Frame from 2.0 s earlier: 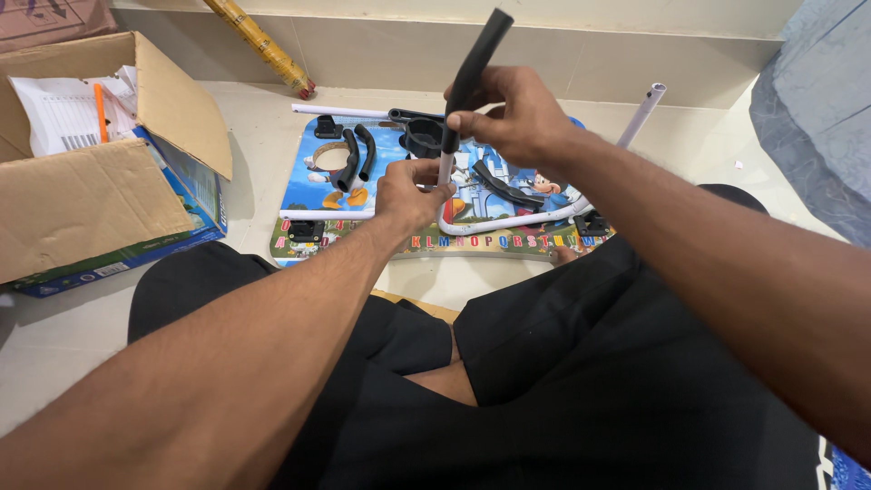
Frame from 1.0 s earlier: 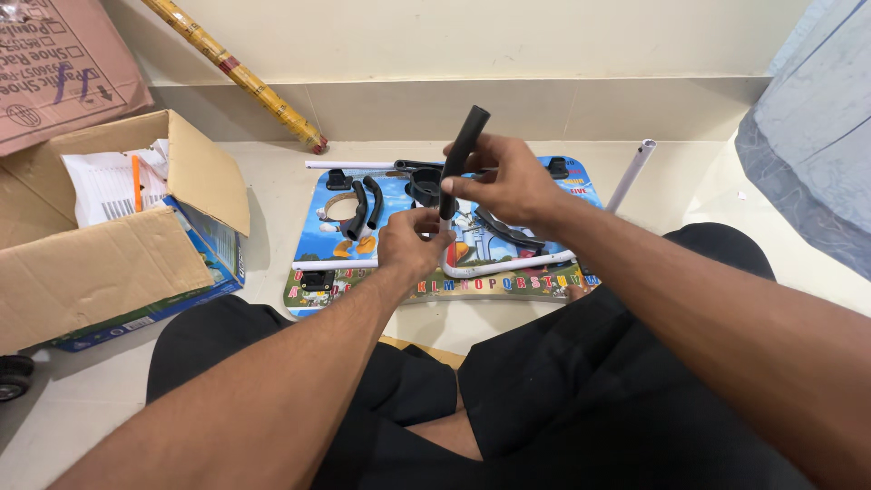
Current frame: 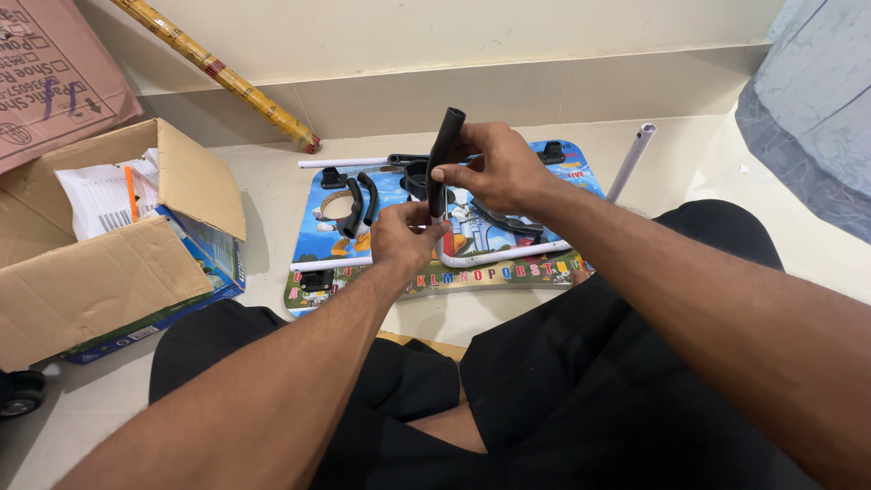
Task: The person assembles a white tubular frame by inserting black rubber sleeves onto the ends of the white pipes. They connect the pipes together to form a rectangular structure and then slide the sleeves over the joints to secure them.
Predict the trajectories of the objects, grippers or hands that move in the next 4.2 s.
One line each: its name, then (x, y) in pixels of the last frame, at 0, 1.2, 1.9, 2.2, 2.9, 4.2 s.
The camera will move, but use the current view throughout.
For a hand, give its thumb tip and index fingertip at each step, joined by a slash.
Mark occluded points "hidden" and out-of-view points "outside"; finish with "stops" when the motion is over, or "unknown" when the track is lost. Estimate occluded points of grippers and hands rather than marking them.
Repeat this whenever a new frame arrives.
white U-shaped pipe: (510, 253) (514, 256) (506, 259) (499, 258) (505, 255) (467, 212)
black rubber sleeve: (441, 158) (439, 168) (441, 179) (440, 181) (443, 187) (485, 48)
left hand: (445, 227)/(438, 214) (445, 246)/(439, 234) (442, 253)/(438, 240) (442, 254)/(441, 247) (449, 264)/(445, 251) (419, 128)/(414, 124)
right hand: (437, 174)/(439, 157) (431, 208)/(439, 185) (433, 215)/(443, 196) (435, 217)/(446, 200) (442, 219)/(444, 200) (447, 77)/(449, 79)

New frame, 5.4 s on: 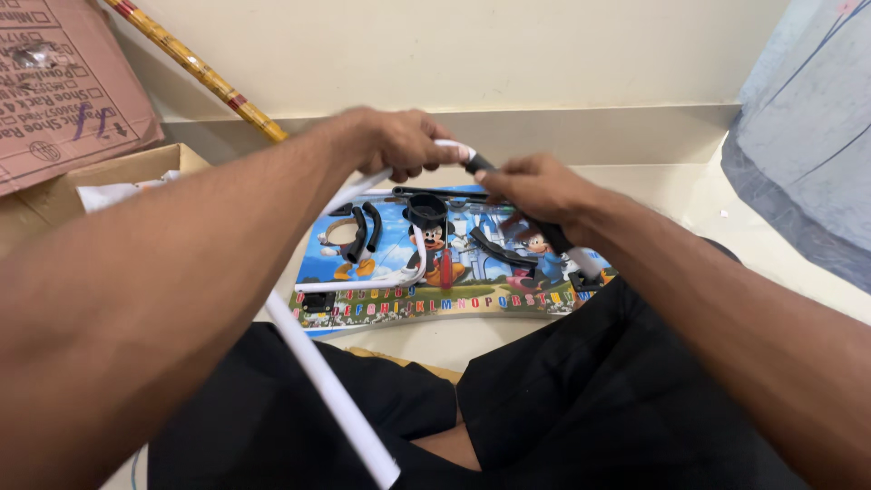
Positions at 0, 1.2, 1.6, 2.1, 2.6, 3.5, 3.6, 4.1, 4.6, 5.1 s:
white U-shaped pipe: (357, 189) (368, 246) (370, 230) (353, 229) (334, 281) (322, 290) (323, 290) (324, 285) (326, 282) (327, 278)
black rubber sleeve: (528, 201) (498, 254) (503, 238) (486, 276) (455, 341) (446, 337) (447, 338) (455, 330) (457, 321) (463, 313)
left hand: (467, 157)/(458, 170) (430, 225)/(425, 212) (418, 199)/(424, 210) (376, 212)/(396, 212) (359, 262)/(378, 268) (347, 270)/(367, 275) (348, 270)/(367, 274) (352, 265)/(371, 270) (350, 261)/(368, 267) (347, 257)/(367, 262)
right hand: (481, 177)/(486, 188) (465, 223)/(465, 248) (486, 197)/(470, 219) (473, 235)/(452, 256) (439, 296)/(431, 317) (430, 289)/(421, 309) (426, 292)/(421, 312) (432, 278)/(424, 302) (427, 272)/(428, 298) (427, 271)/(430, 294)

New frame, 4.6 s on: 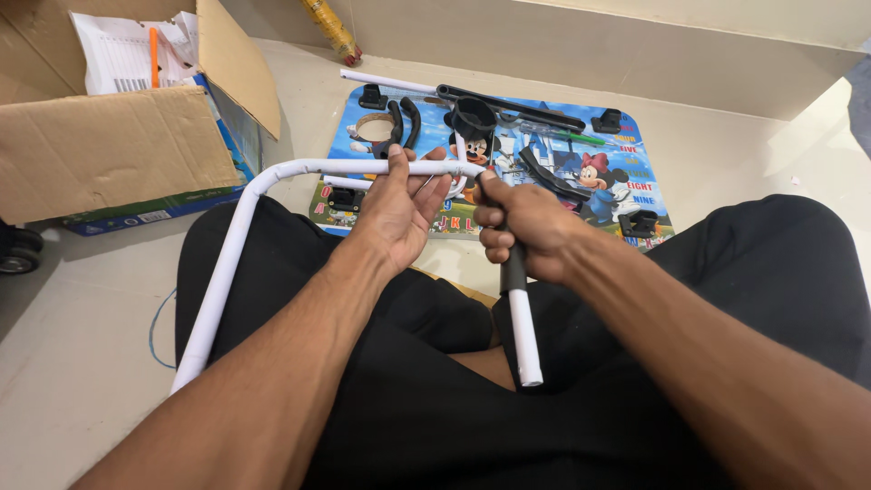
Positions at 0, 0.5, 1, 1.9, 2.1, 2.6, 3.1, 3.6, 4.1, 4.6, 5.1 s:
black rubber sleeve: (508, 231) (515, 224) (514, 219) (504, 205) (500, 207) (501, 209) (503, 196) (507, 192) (508, 186) (510, 193) (514, 193)
left hand: (393, 149)/(413, 159) (392, 143)/(414, 152) (391, 145)/(413, 154) (378, 142)/(403, 150) (377, 143)/(405, 152) (378, 141)/(404, 152) (378, 136)/(405, 144) (381, 136)/(408, 144) (383, 136)/(410, 142) (390, 149)/(416, 154) (448, 155)/(421, 148)
right hand: (484, 172)/(480, 201) (483, 171)/(481, 198) (478, 174)/(484, 203) (495, 172)/(481, 194) (484, 195)/(480, 208) (486, 200)/(483, 213) (485, 180)/(480, 196) (488, 175)/(485, 195) (489, 163)/(484, 182) (492, 172)/(491, 191) (492, 172)/(486, 188)

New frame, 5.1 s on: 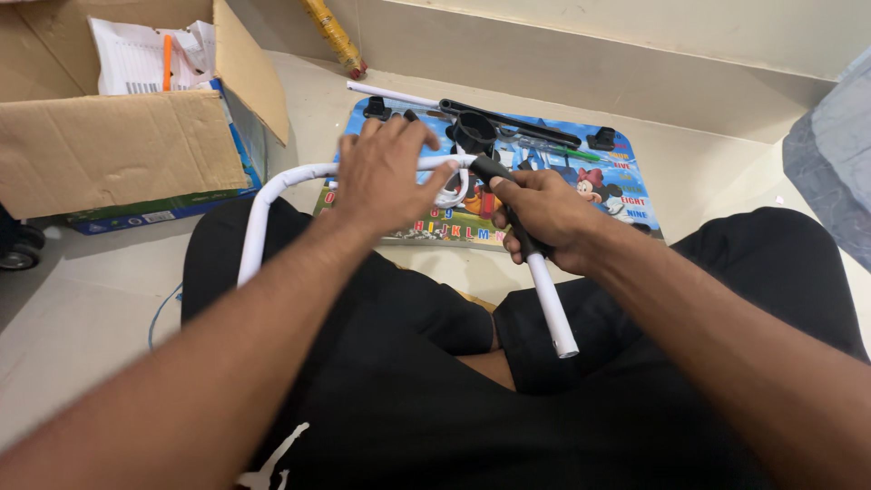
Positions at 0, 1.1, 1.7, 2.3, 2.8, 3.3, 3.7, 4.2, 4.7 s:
white U-shaped pipe: (374, 167) (379, 176) (380, 172) (377, 169) (377, 167) (384, 168) (387, 165) (386, 156) (408, 184)
black rubber sleeve: (514, 201) (523, 216) (528, 208) (526, 205) (526, 199) (528, 210) (532, 191) (539, 160) (557, 223)
left hand: (453, 163)/(426, 156) (433, 151)/(400, 184) (433, 149)/(403, 180) (433, 147)/(403, 176) (436, 144)/(403, 173) (440, 146)/(407, 176) (435, 136)/(406, 172) (431, 119)/(406, 159) (459, 157)/(427, 187)
right hand: (494, 181)/(486, 196) (498, 164)/(496, 205) (494, 153)/(494, 198) (488, 151)/(488, 194) (495, 142)/(474, 187) (533, 176)/(500, 210) (520, 161)/(508, 206) (532, 121)/(503, 169) (514, 153)/(501, 199)

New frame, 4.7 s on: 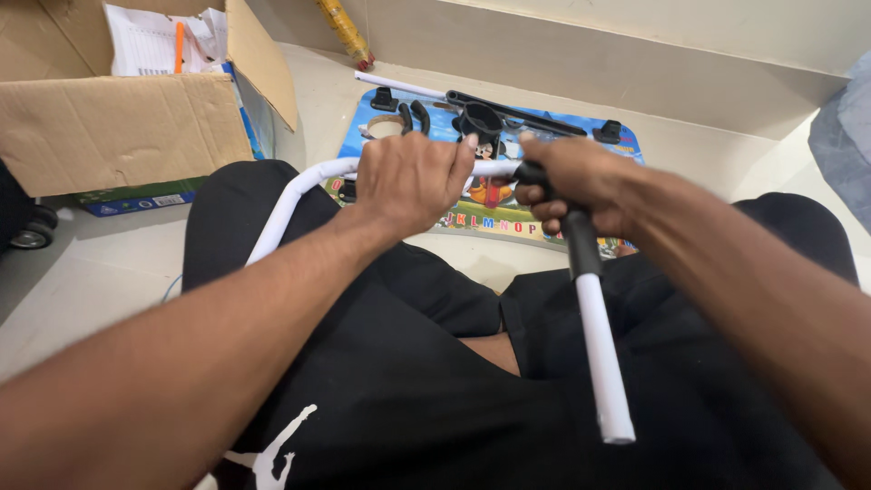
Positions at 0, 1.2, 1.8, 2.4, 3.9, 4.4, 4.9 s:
black rubber sleeve: (572, 207) (558, 236) (556, 215) (554, 211) (541, 218) (549, 206) (549, 204)
left hand: (472, 139)/(439, 171) (479, 161)/(443, 189) (468, 150)/(435, 186) (468, 150)/(433, 185) (469, 160)/(436, 187) (470, 151)/(438, 187) (470, 150)/(440, 184)
right hand: (527, 134)/(514, 182) (536, 154)/(511, 199) (542, 167)/(507, 210) (525, 161)/(512, 205) (553, 181)/(526, 216) (540, 176)/(523, 222) (538, 167)/(503, 211)

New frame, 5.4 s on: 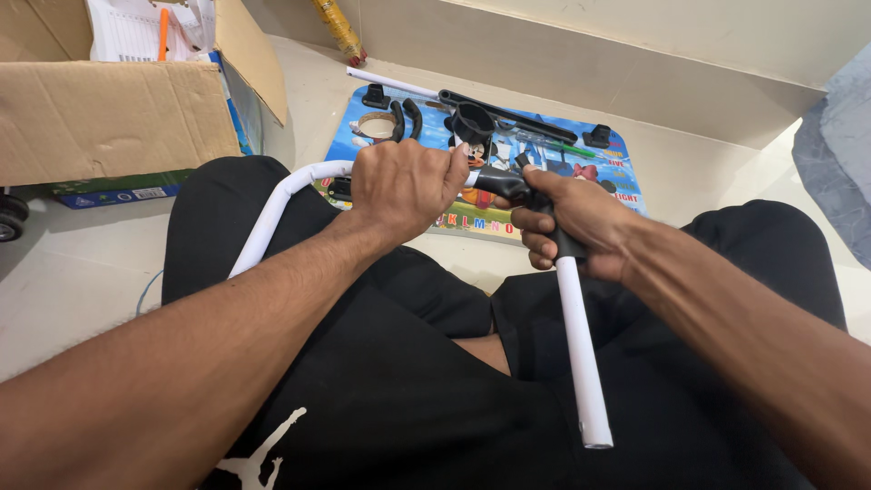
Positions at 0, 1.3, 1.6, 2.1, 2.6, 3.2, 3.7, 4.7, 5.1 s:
black rubber sleeve: (540, 203) (530, 207) (527, 206) (534, 222) stops
left hand: (467, 149)/(436, 182) (463, 154)/(430, 188) (466, 158)/(431, 188) (472, 168)/(436, 193) (475, 169)/(436, 193) (475, 170)/(436, 195) stops
right hand: (528, 167)/(505, 205) (511, 170)/(503, 220) (504, 173)/(506, 224) (514, 213)/(521, 236) (514, 223)/(535, 226) (520, 229)/(544, 223) (536, 239)/(553, 225) (512, 210)/(516, 234) (508, 205)/(505, 231)

